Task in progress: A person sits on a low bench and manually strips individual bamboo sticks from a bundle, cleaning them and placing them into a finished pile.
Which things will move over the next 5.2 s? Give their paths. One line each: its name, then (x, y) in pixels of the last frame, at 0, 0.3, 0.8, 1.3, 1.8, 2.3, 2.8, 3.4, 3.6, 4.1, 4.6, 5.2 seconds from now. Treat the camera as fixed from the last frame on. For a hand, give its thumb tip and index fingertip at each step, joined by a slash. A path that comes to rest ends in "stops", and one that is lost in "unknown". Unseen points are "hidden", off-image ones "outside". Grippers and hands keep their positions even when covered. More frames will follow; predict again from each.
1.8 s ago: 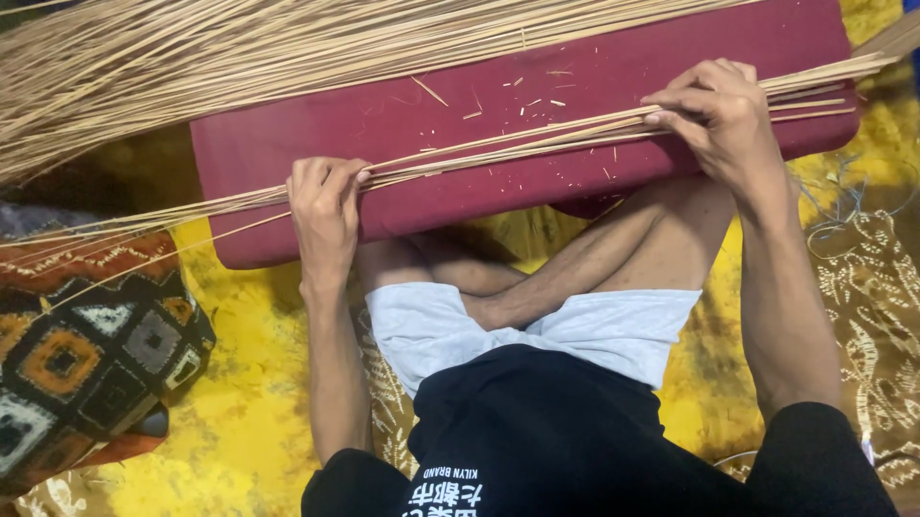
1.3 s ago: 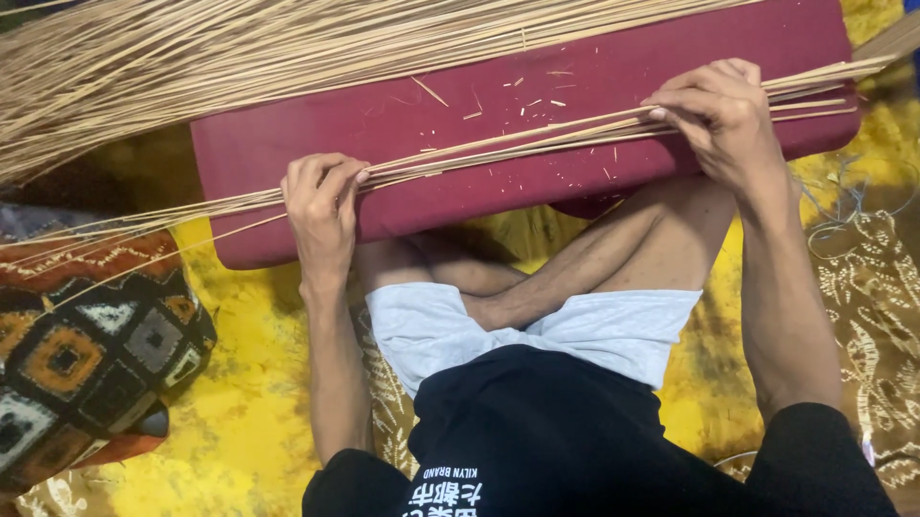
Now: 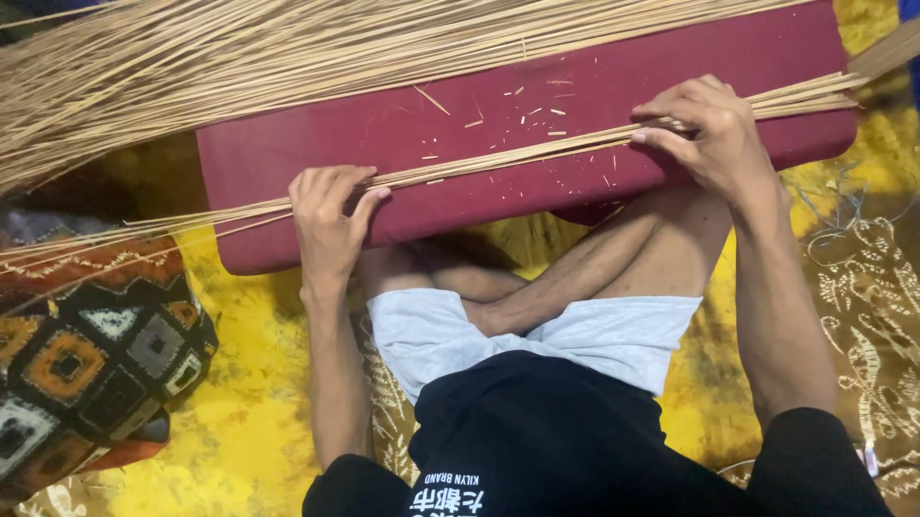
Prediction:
single thin bamboo stick: hidden hidden hidden (589, 140) (722, 161) (651, 215) (701, 192) (701, 208) (702, 220) (703, 217) (702, 244) (700, 235)
left hand: (389, 188)/(374, 175) (341, 111)/(346, 107) (310, 88)/(312, 82) (342, 146)/(359, 151) (318, 223)/(348, 225) (381, 207)/(411, 212) (386, 225)/(412, 222) (436, 239)/(468, 232) (439, 243)/(474, 233) (446, 245)/(465, 239) (429, 225)/(444, 250) (449, 233)/(470, 271)
right hand: (633, 137)/(638, 110) (594, 32)/(597, 2) outside (739, 104)/(765, 73) (754, 153)/(726, 170) (748, 203)/(703, 226) (813, 164)/(753, 177) (581, 213)/(578, 216) (574, 221)/(570, 225) (597, 213)/(591, 218) (562, 251)/(559, 251) (572, 237)/(566, 239)

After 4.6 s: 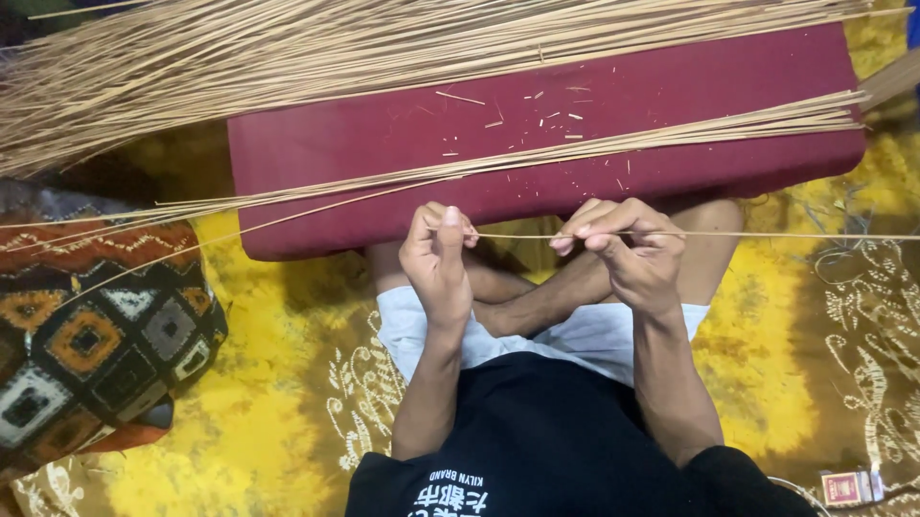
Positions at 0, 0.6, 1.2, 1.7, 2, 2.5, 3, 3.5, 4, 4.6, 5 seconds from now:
single thin bamboo stick: (719, 234) (718, 226) (712, 226) (703, 206) (702, 215) (688, 225) (681, 219) (666, 212) (649, 226) (639, 208) (628, 211)
left hand: (453, 210)/(465, 236) (472, 217)/(489, 257) (488, 231)/(508, 249) (513, 237)/(517, 231) (502, 237)/(511, 230) (511, 224)/(517, 225) (507, 226)/(516, 225) (480, 213)/(497, 200) (467, 206)/(472, 249) (472, 206)/(483, 219) (448, 201)/(484, 227)
right hand: (582, 238)/(578, 239) (592, 224)/(585, 228) (580, 226)/(576, 230) (529, 223)/(528, 236) (534, 233)/(529, 222) (541, 228)/(535, 225) (546, 226)/(539, 226) (597, 202)/(572, 214) (554, 225)/(534, 238) (557, 207)/(532, 215) (544, 216)/(526, 225)

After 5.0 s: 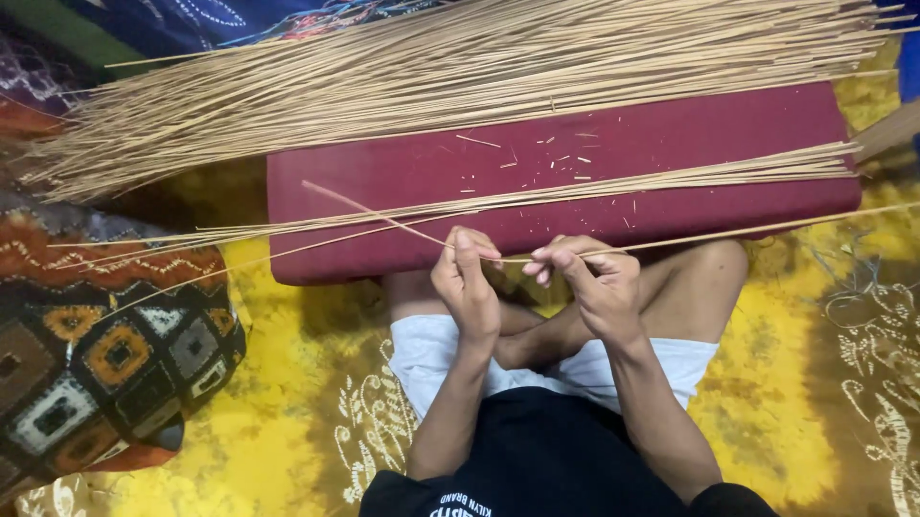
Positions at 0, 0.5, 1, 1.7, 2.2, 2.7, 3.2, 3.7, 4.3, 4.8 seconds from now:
single thin bamboo stick: (632, 247) (616, 243) (605, 241) (601, 251) (559, 246) (554, 254) (534, 249) (533, 249) (526, 242) (521, 262)
left hand: (466, 235)/(498, 260) (470, 237)/(493, 250) (489, 234)/(501, 260) (473, 224)/(505, 254) (473, 230)/(496, 242) (461, 230)/(498, 248) (505, 250)/(521, 256) (503, 237)/(517, 248) (489, 235)/(505, 244) (531, 251)/(532, 260)
right hand: (555, 251)/(538, 259) (560, 241)/(548, 247) (534, 242)/(525, 246) (567, 244)/(549, 257) (573, 235)/(553, 246) (560, 252)/(540, 252) (581, 231)/(558, 242) (550, 243)/(541, 246) (571, 230)/(555, 231) (568, 226)/(551, 251)

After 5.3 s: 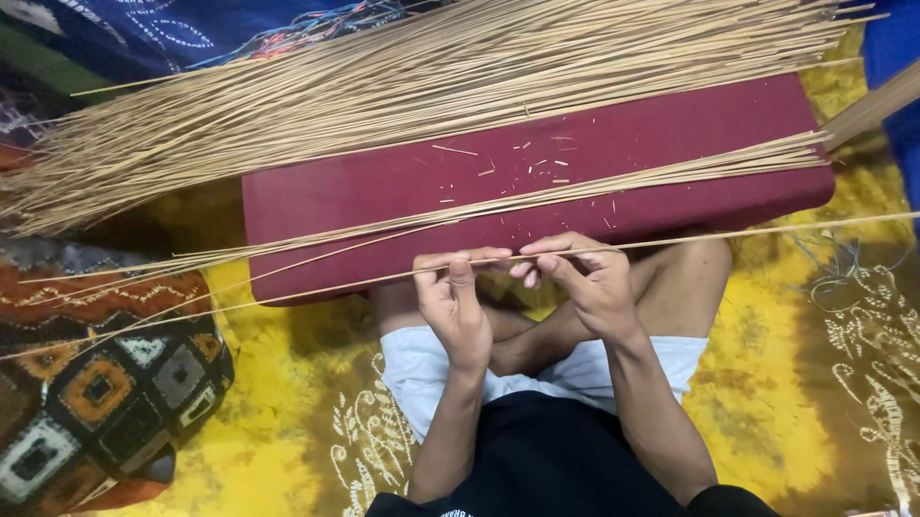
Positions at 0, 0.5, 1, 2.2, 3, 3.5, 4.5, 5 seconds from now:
single thin bamboo stick: (489, 260) (482, 265) (479, 263) (486, 248) (487, 254) (473, 258) (454, 263) (428, 277)
left hand: (455, 256)/(463, 259) (496, 256)/(483, 269) (471, 254)/(458, 266) (453, 251)/(438, 258) (485, 252)/(459, 246) (473, 252)/(454, 254) (455, 250)/(431, 258) (481, 258)/(459, 266)
right hand: (534, 259)/(520, 253) (544, 235)/(529, 257) (561, 242)/(545, 244) (535, 251)/(533, 293) (551, 236)/(535, 240) (567, 243)/(556, 245) (576, 241)/(559, 245) (560, 238)/(546, 266)

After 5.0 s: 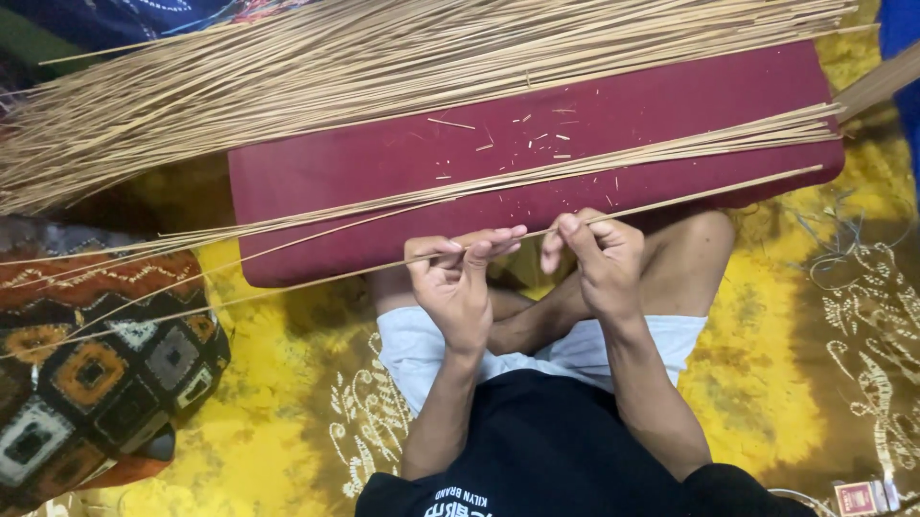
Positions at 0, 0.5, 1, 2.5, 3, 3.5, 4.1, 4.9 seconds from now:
single thin bamboo stick: (424, 257) (414, 253) (415, 258) (397, 256) (383, 259) (353, 268) (315, 276) (295, 268)
left hand: (479, 237)/(457, 246) (454, 235)/(433, 247) (482, 237)/(459, 246) (462, 236)/(451, 243) (467, 235)/(453, 243) (476, 235)/(454, 237) (468, 231)/(458, 236) (472, 233)/(461, 234)
right hand: (562, 216)/(547, 245) (547, 238)/(534, 233) (578, 212)/(561, 222) (538, 245)/(533, 244) (570, 217)/(549, 225) (572, 212)/(558, 224) (594, 197)/(568, 208) (586, 215)/(569, 217)

